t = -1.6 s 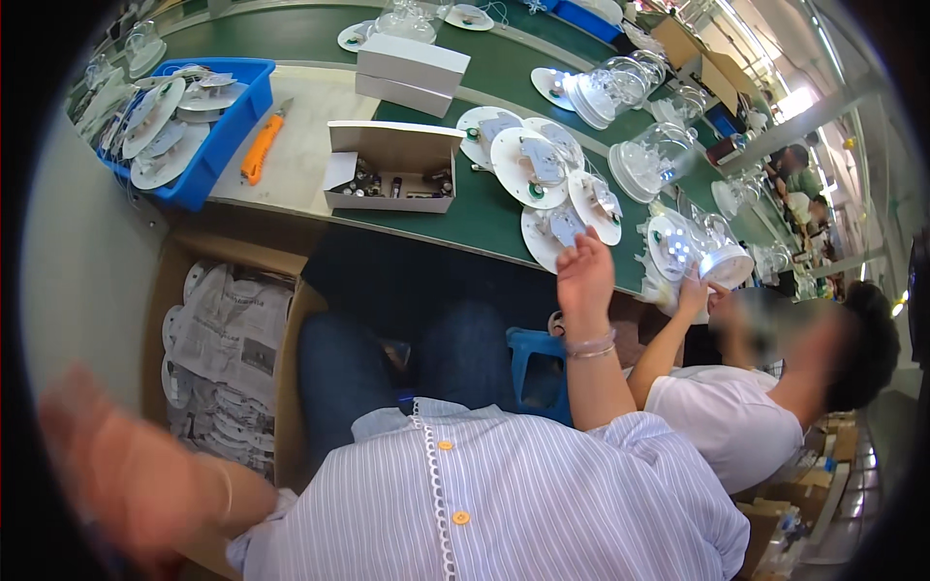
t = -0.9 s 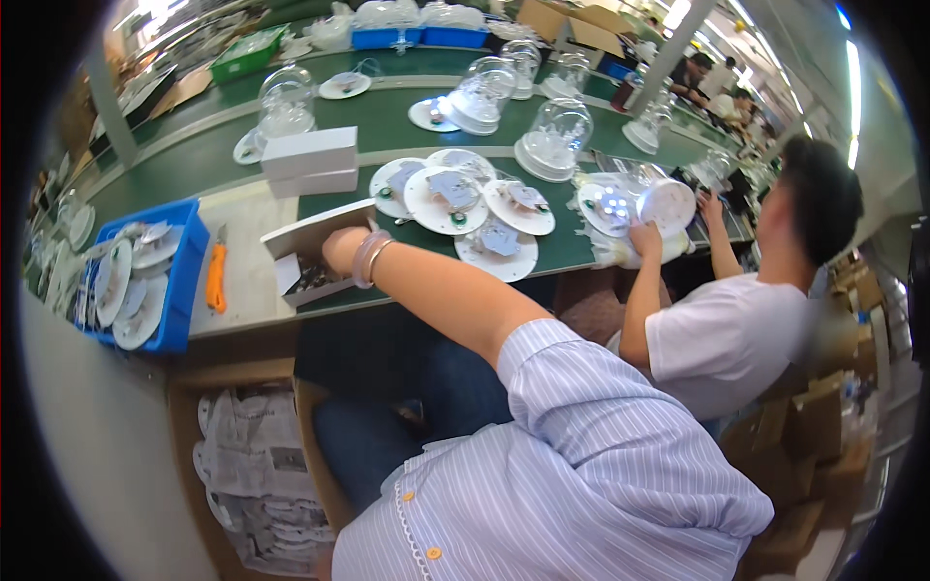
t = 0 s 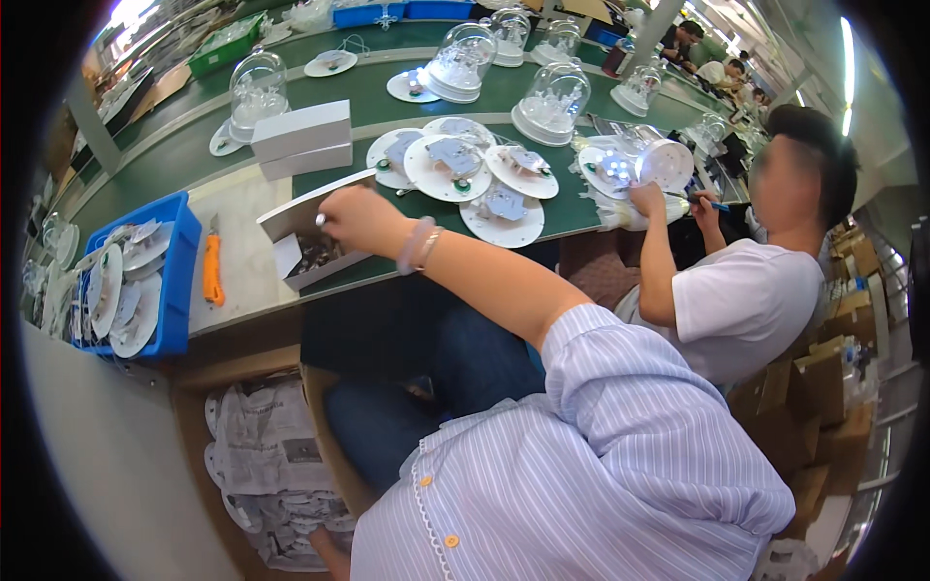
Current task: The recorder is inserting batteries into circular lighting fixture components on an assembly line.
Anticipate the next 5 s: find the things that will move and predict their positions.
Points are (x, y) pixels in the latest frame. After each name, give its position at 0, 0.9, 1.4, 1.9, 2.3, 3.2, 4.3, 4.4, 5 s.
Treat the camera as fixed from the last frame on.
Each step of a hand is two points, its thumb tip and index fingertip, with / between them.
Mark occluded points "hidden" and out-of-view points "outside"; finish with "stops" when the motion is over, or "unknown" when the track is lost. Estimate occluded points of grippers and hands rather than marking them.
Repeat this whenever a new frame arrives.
white round lamp base: (235, 510) (241, 508) (251, 505) (236, 508) (209, 524) (399, 365) (410, 339) (411, 338) (400, 332)
gold and blue battery: (321, 219) (417, 391) (425, 389) (432, 389) (415, 404) (461, 260) (405, 358) (406, 356) (398, 347)
gold and blue battery: hidden (431, 402) (448, 392) (457, 393) (448, 407) (483, 286) hidden hidden hidden
left hand: (321, 523)/(321, 531) (253, 494)/(259, 496) (277, 506)/(271, 512) (255, 509)/(252, 516) (244, 535)/(237, 535) (380, 364)/(395, 345) (361, 374)/(365, 355) (364, 374)/(365, 355) (364, 364)/(366, 348)
right hand: (334, 231)/(333, 224) (409, 378)/(409, 394) (419, 380)/(425, 394) (429, 376)/(427, 393) (409, 391)/(412, 408) (460, 256)/(448, 268) (419, 340)/(421, 318) (420, 342)/(422, 316) (427, 315)/(434, 285)

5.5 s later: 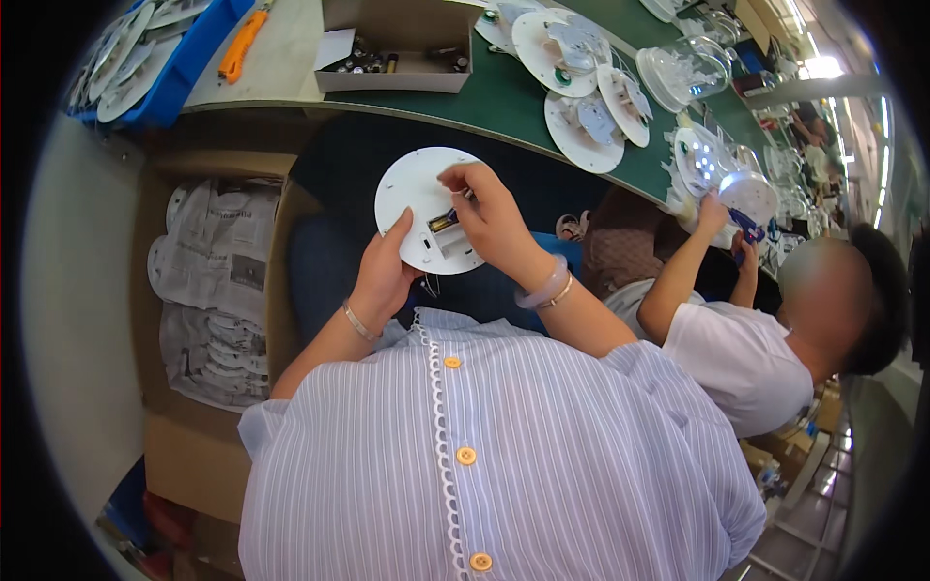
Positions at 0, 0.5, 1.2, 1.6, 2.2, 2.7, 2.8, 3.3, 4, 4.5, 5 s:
white round lamp base: (436, 209) (421, 195) (421, 195) (422, 192) (388, 184) (356, 190) (351, 190) (348, 181) (363, 181) (369, 181) (309, 157)
gold and blue battery: (443, 221) (433, 205) (430, 204) (427, 206) (396, 201) (362, 200) (357, 198) (359, 186) (374, 189) (380, 189) (310, 167)
gold and blue battery: hidden (464, 194) (434, 218) (436, 219) (405, 213) (373, 210) (369, 208) (368, 196) (384, 200) (389, 202) (325, 176)
gold and blue battery: hidden hidden hidden hidden hidden hidden hidden (399, 87) (396, 213) (398, 215) (339, 186)
left hand: (406, 212)/(423, 211) (390, 202)/(405, 195) (383, 202)/(399, 190) (418, 230)/(407, 191) (387, 224)/(371, 188) (353, 223)/(339, 192) (350, 222)/(336, 191) (338, 209)/(333, 188) (352, 210)/(347, 187) (357, 212)/(349, 188) (282, 204)/(289, 176)
right hand: (457, 201)/(449, 175) (466, 209)/(456, 182) (471, 204)/(481, 155) (473, 192)/(471, 180) (438, 186)/(451, 182) (389, 66)/(388, 58) (392, 64)/(387, 55) (399, 78)/(395, 67) (417, 175)/(427, 128) (406, 198)/(420, 158) (379, 302)/(365, 284)

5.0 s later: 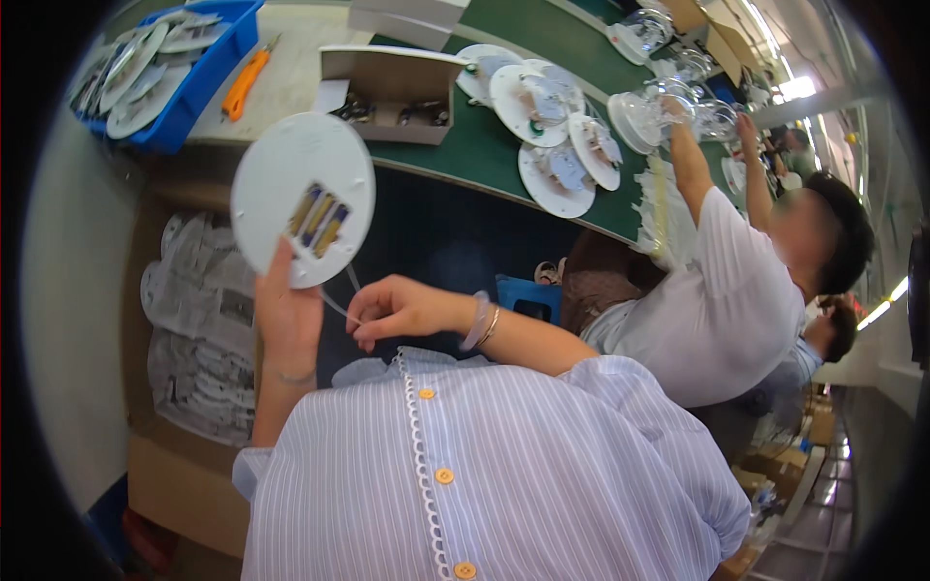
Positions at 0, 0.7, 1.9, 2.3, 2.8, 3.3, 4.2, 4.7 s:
white round lamp base: (304, 200) (195, 208) (156, 480) (126, 378) (414, 196) (567, 87) (564, 96) (579, 102)
gold and blue battery: (304, 209) (195, 226) (176, 471) (199, 351) hidden hidden hidden hidden
gold and blue battery: (317, 219) (212, 234) (173, 508) (177, 388) hidden hidden hidden hidden
gold and blue battery: (330, 229) (229, 241) hidden (157, 422) hidden hidden hidden hidden
left hand: (277, 243)/(283, 217) (186, 276)/(187, 249) (212, 550)/(149, 540) (201, 487)/(133, 454) (381, 258)/(380, 236) (304, 284)/(275, 257) (282, 293)/(251, 270) (279, 295)/(251, 272)
right hand: (364, 338)/(351, 322) (381, 306)/(365, 304) (359, 360)/(314, 338) (383, 345)/(341, 313) (490, 212)/(458, 242) (579, 108)/(560, 95) (591, 120)/(583, 126) (610, 136)/(604, 145)

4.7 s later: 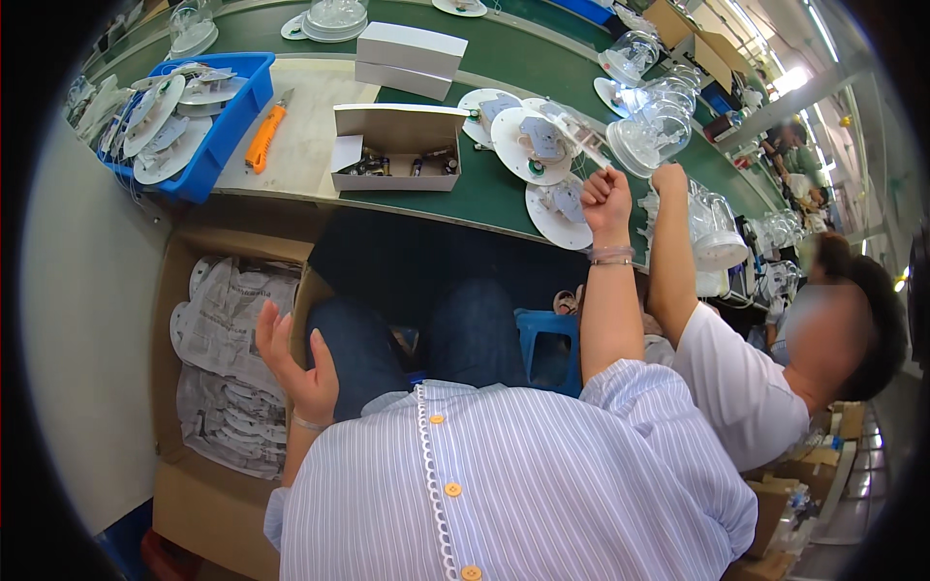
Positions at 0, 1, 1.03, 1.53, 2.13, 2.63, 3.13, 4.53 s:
white round lamp base: (575, 137) (577, 157) stops
white round lamp base: (180, 325) (180, 325) (180, 325) (180, 325) (180, 325) (180, 325) (180, 325) (380, 256)
newspaper sheet: (232, 322) (232, 322) (232, 322) (232, 322) (237, 329) (216, 418) (227, 439) (231, 431)
left hand: (312, 334)/(286, 314) (282, 327)/(264, 306) (275, 327)/(257, 307) (282, 399)/(275, 400) (298, 356)/(281, 361) (255, 472)/(244, 461) (272, 417)/(244, 403) (290, 306)/(276, 267)
right hand: (608, 166)/(603, 176) (579, 188)/(571, 194) (569, 190)/(563, 197) (518, 198)/(514, 209) (495, 203)/(490, 212) (489, 206)/(485, 215) (501, 214)/(496, 221) (402, 248)/(398, 264)

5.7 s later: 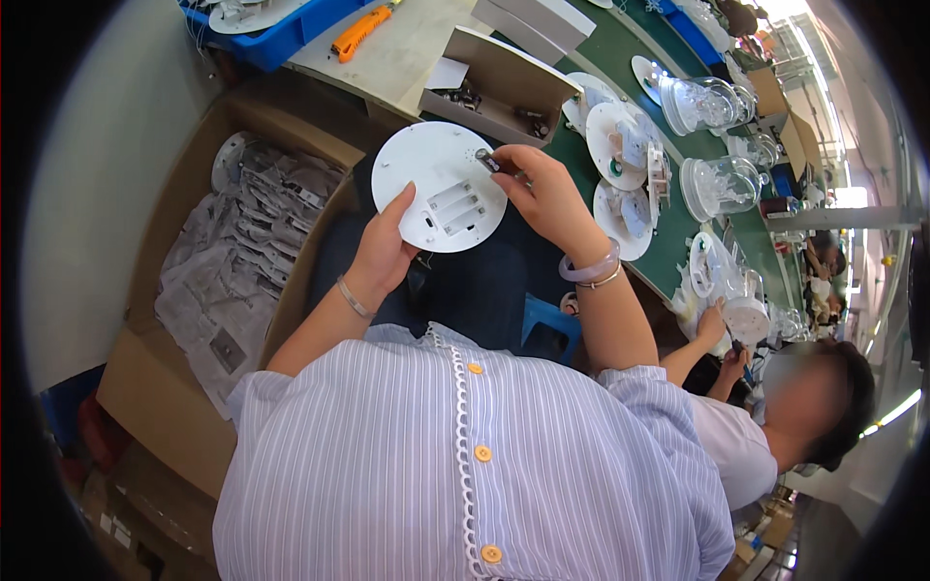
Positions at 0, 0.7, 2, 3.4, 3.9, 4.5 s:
white round lamp base: (439, 186) (450, 193) (418, 180) (412, 177) (416, 180) (442, 184)
gold and blue battery: (487, 161) (474, 206) (430, 189) (433, 184) (436, 186) (455, 194)
left hand: (410, 186)/(427, 178) (426, 195)/(442, 186) (390, 186)/(401, 174) (395, 190)/(408, 177) (394, 190)/(413, 177) (442, 214)/(429, 176)
right hand: (497, 179)/(495, 157) (496, 208)/(516, 157) (527, 113)/(526, 111) (453, 211)/(451, 191) (458, 207)/(486, 163) (492, 192)/(475, 185)

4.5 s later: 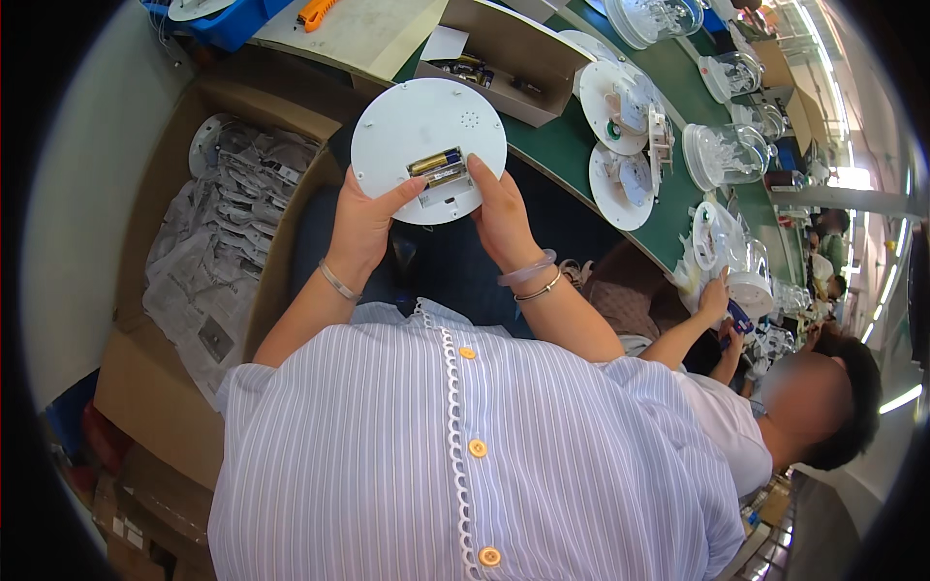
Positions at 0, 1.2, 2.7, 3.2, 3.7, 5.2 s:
white round lamp base: (429, 151) (395, 148) (401, 145) (382, 111) (251, 101) (363, 128)
gold and blue battery: (434, 161) (403, 158) (409, 158) (380, 118) (249, 117) hidden
dark metallic battery: (442, 174) (409, 172) (416, 173) (389, 133) (267, 128) hidden
dark metallic battery: hidden (499, 67) (419, 187) (397, 148) (284, 139) hidden
left hand: (421, 184)/(406, 143) (357, 160)/(372, 141) (357, 161)/(375, 143) (313, 137)/(347, 112) (198, 166)/(219, 126) (355, 200)/(302, 118)
right hand: (476, 158)/(458, 151) (494, 76)/(502, 63) (439, 174)/(446, 154) (403, 257)/(392, 206) (433, 250)/(422, 266) (505, 171)/(463, 156)

